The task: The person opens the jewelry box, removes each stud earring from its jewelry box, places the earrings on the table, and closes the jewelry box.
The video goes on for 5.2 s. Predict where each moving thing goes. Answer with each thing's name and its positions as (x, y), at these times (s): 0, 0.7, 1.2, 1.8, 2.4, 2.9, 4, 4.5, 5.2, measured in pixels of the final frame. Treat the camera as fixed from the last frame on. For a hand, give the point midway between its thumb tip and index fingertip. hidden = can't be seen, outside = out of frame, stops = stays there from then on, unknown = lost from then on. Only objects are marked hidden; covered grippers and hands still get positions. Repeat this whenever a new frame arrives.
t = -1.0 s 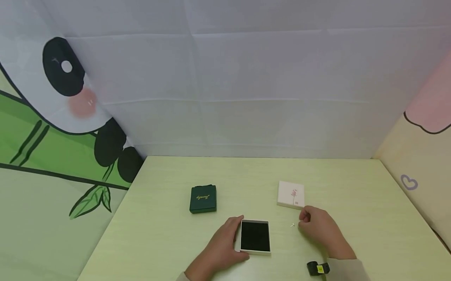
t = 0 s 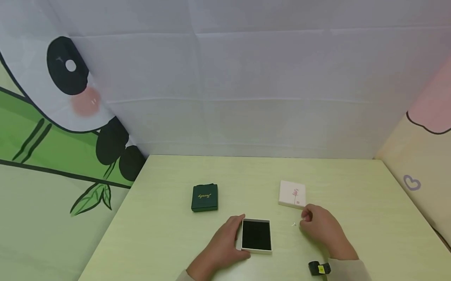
white box lid with pink flower print: (292, 194) (292, 194) (292, 194) (291, 185) (294, 185) (293, 184) (284, 193) (271, 211) (265, 220)
left hand: (242, 232) (242, 232) (242, 232) (245, 227) (249, 226) (249, 226) (243, 229) (238, 238) (237, 239)
right hand: (297, 220) (297, 211) (290, 196) (283, 187) (283, 186) (282, 186) (276, 195) (261, 212) (255, 220)

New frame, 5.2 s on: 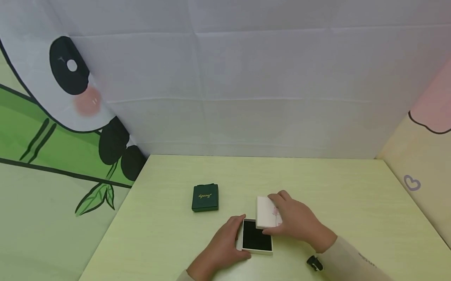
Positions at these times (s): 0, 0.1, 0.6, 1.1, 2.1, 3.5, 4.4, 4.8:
white box lid with pink flower print: (269, 212) (267, 212) (265, 214) (267, 219) (261, 228) (257, 231) (256, 232) (259, 239)
right hand: (259, 214) (257, 214) (254, 215) (256, 220) (251, 228) (246, 232) (245, 233) (248, 239)

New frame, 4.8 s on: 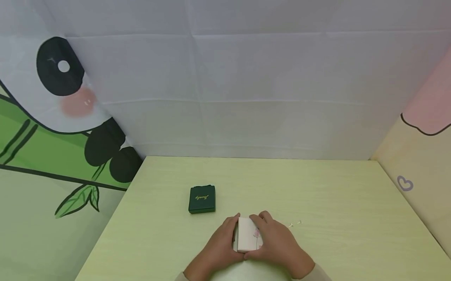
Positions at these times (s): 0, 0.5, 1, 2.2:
white box lid with pink flower print: (251, 234) (250, 234) (248, 235) (243, 248)
left hand: (238, 231) (238, 232) (236, 232) (230, 243)
right hand: (240, 235) (241, 237) (238, 237) (239, 249)

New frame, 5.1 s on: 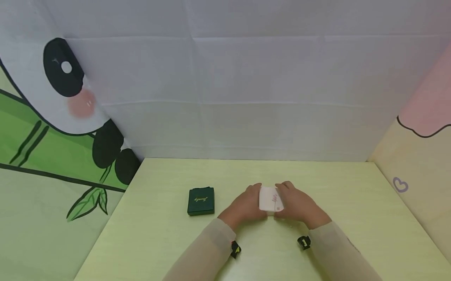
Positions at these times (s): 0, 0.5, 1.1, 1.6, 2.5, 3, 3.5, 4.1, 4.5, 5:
white box base with black lining: (271, 214) (278, 208) stops
dark green box lid with gold lettering: (202, 199) (202, 199) (202, 199) (202, 199) (204, 196) (202, 199) (202, 202) (216, 208) (224, 217) (234, 222)
dark green box base: (201, 214) (201, 214) (201, 214) (201, 214) (214, 203) (205, 210) (200, 217) (217, 224) (226, 234) (242, 236)
left hand: (257, 199) (233, 190) (193, 191) (192, 192) (194, 197) (192, 199) (192, 203) (207, 208) (215, 217) (226, 222)
right hand: (269, 199) (261, 193) (224, 199) (216, 194) (205, 196) (202, 197) (201, 201) (212, 206) (219, 215) (230, 220)

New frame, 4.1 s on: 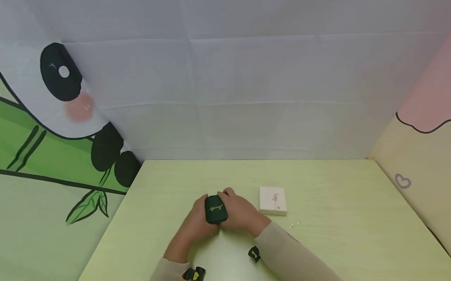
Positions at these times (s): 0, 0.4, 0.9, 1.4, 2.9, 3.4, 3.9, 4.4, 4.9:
dark green box lid with gold lettering: (216, 208) (224, 216) (235, 221) (247, 217) (251, 219) (248, 224) (245, 232) stops
dark green box base: (216, 222) (225, 232) (240, 234) (258, 222) (255, 229) (249, 237) (242, 250) stops
left hand: (206, 208) (214, 216) (226, 221) (239, 216) (243, 218) (237, 223) (232, 232) stops
right hand: (212, 206) (219, 214) (229, 219) (243, 214) (245, 218) (242, 224) (237, 233) stops

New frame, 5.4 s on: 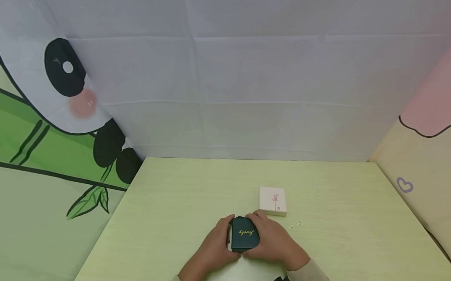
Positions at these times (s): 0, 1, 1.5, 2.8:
dark green box lid with gold lettering: (245, 233) (253, 220) (251, 224) (271, 215)
dark green box base: (239, 251) (245, 238) (241, 243) (247, 237)
left hand: (231, 232) (238, 222) (234, 228) (231, 235)
right hand: (237, 234) (243, 222) (240, 225) (262, 214)

